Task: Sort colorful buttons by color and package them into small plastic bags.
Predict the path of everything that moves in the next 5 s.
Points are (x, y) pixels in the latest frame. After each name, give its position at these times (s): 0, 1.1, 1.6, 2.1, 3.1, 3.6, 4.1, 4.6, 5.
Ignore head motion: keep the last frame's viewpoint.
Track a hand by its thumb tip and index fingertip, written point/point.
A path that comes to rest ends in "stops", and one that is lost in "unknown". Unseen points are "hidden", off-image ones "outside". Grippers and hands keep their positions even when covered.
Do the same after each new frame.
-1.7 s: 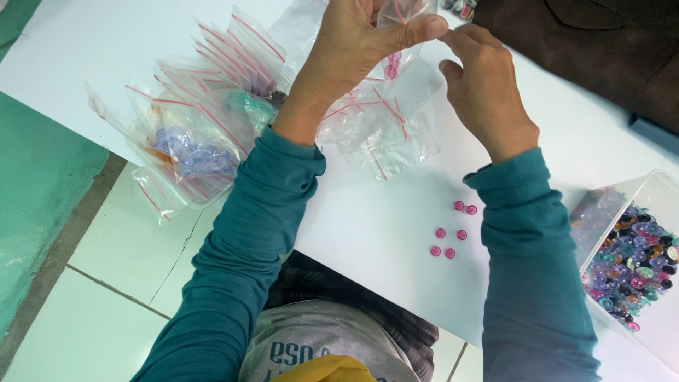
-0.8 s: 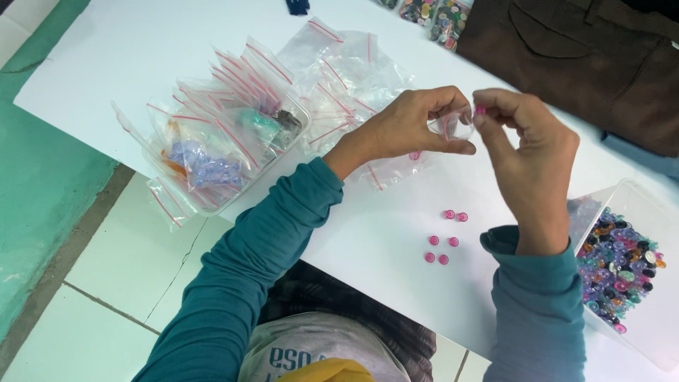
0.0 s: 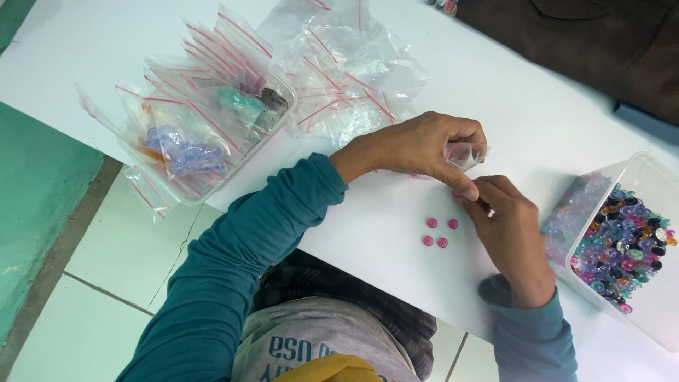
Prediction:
small zip bag for pink buttons: (459, 157) (462, 168) (463, 172) (462, 168) (461, 176) stops
pink button: (453, 224) (446, 222) (491, 192) hidden hidden hidden hidden hidden hidden
left hand: (471, 203)/(471, 161) (472, 209)/(468, 176) (473, 212)/(471, 182) (471, 208)/(467, 177) (469, 217)/(467, 187) (470, 212)/(464, 179) (469, 214)/(468, 183) (472, 214)/(462, 184) (481, 202)/(481, 190)
right hand: (466, 199)/(464, 186) (434, 225)/(434, 209) (488, 192)/(496, 182) (476, 222)/(484, 208) (481, 190)/(484, 181) (426, 280)/(419, 272) (478, 221)/(478, 209) (474, 178)/(471, 166) (477, 183)/(481, 153)

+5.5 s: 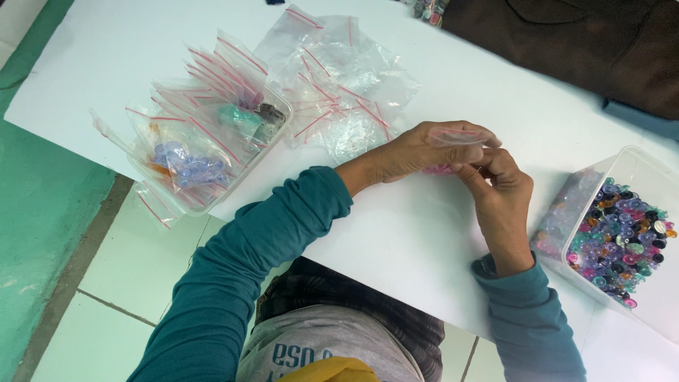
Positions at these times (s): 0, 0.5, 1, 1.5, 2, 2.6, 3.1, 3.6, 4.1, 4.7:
small zip bag for pink buttons: (456, 149) (498, 139) (506, 141) (488, 140) (485, 145) (475, 157) (454, 159) (455, 166) (462, 169) (453, 148)
left hand: (479, 154)/(497, 132) (469, 165)/(483, 125) (482, 159)/(485, 144) (477, 150)/(469, 153) (475, 152)/(472, 148) (462, 167)/(458, 164) (454, 159)/(450, 154) (472, 152)/(467, 146) (472, 149)/(470, 146) (456, 130)/(461, 128)
right hand: (455, 160)/(461, 159) (473, 152)/(475, 151) (486, 147)/(487, 154) (476, 153)/(475, 166) (480, 149)/(479, 153) (483, 149)/(484, 158) (467, 150)/(468, 160) (479, 149)/(474, 149) (498, 149)/(487, 154) (433, 164)/(439, 171)

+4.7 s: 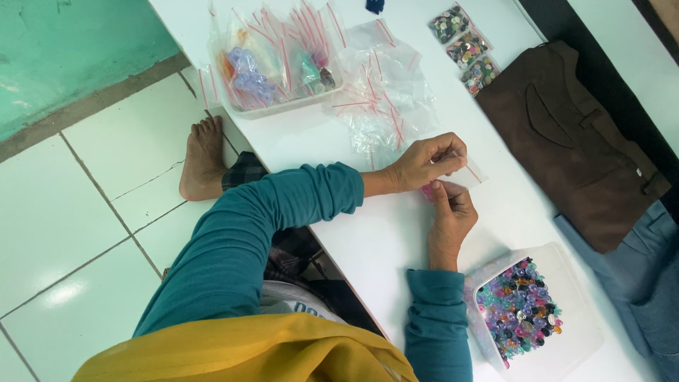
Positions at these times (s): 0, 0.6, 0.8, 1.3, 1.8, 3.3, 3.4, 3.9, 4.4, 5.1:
small zip bag for pink buttons: (451, 178) (446, 175) (439, 174) (362, 93) (335, 80) (332, 71) stops
left hand: (462, 162)/(466, 163) (455, 155)/(454, 156) (448, 152)/(450, 149) (289, 104)/(290, 91) (290, 108)/(294, 103) (485, 300)/(509, 308) (491, 305)/(511, 311) (528, 307)/(521, 304) (522, 311)/(527, 307) (481, 259)/(484, 253)
right hand: (432, 179)/(433, 188) (440, 178)/(437, 181) (435, 177)/(430, 177) (362, 85)/(362, 90) (324, 87)/(333, 69) (534, 357)/(556, 322) (542, 358)/(561, 326) (528, 328)/(528, 321) (527, 333)/(525, 327) (535, 315)/(533, 309)

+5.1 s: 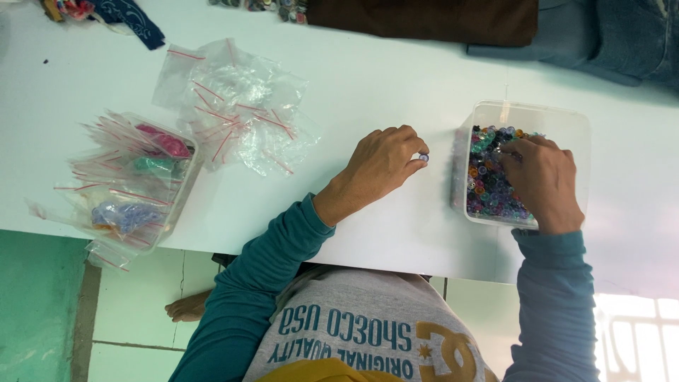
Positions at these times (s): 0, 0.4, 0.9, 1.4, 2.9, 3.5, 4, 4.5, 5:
purple button: (422, 157) (384, 157) (376, 160) (368, 162) stops
purple button: hidden (404, 162) (390, 160) (377, 159) stops
purple button: hidden hidden hidden hidden hidden hidden hidden (401, 208) (378, 187)
left hand: (423, 163)/(421, 156) (383, 162)/(381, 154) (392, 158)/(393, 146) (505, 149)/(502, 158) (376, 180)/(368, 169) (481, 160)/(483, 180) (488, 147)/(492, 164) (377, 198)/(373, 190) (381, 192)/(379, 181)
right hand: (507, 159)/(503, 153) (408, 167)/(407, 157) (409, 170)/(405, 158) (520, 165)/(515, 156) (390, 184)/(385, 171) (508, 188)/(505, 178) (508, 182)/(509, 174) (403, 208)/(403, 199) (395, 201)/(394, 189)

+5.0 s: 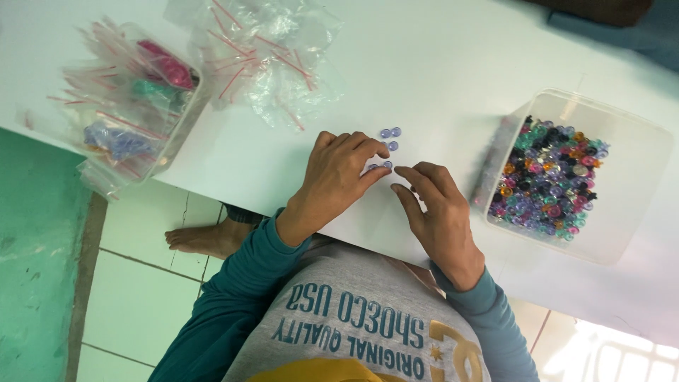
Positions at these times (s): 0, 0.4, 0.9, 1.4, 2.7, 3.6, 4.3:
left hand: (387, 169)/(387, 156) (509, 181)/(505, 201) (514, 173)/(506, 192) (523, 168)/(515, 188) (418, 194)/(420, 187) (521, 174)/(515, 198) (360, 202)/(356, 197)
right hand: (400, 183)/(401, 170) (538, 206)/(535, 193) (533, 203)/(534, 201) (543, 192)/(547, 182) (437, 232)/(433, 217) (532, 211)/(534, 208) (381, 206)/(382, 198)

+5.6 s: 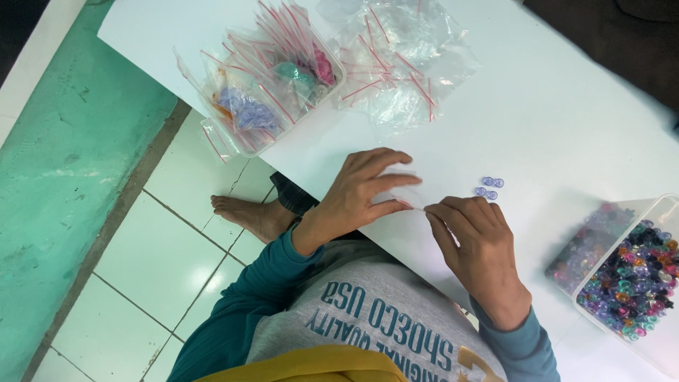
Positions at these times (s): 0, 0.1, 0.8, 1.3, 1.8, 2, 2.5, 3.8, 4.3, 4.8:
small zip bag for purple buttons: (408, 199) (421, 209) (440, 224) (440, 232) (429, 226) (428, 211) (436, 206) (446, 208) stops
left hand: (411, 204)/(414, 182) (422, 210)/(424, 203) (445, 217)/(435, 221) (444, 256)/(461, 220) (430, 257)/(454, 215) (431, 244)/(451, 203) (441, 241)/(459, 198) (452, 244)/(472, 196) (450, 244)/(469, 197) (454, 246)/(473, 203)
right hand: (431, 213)/(431, 210) (445, 219)/(445, 215) (434, 240)/(440, 232) (444, 247)/(442, 239) (465, 248)/(462, 237) (506, 196)/(511, 184) (497, 188)/(495, 178) (490, 218)/(494, 205) (478, 212)/(475, 202) (489, 231)/(492, 217)

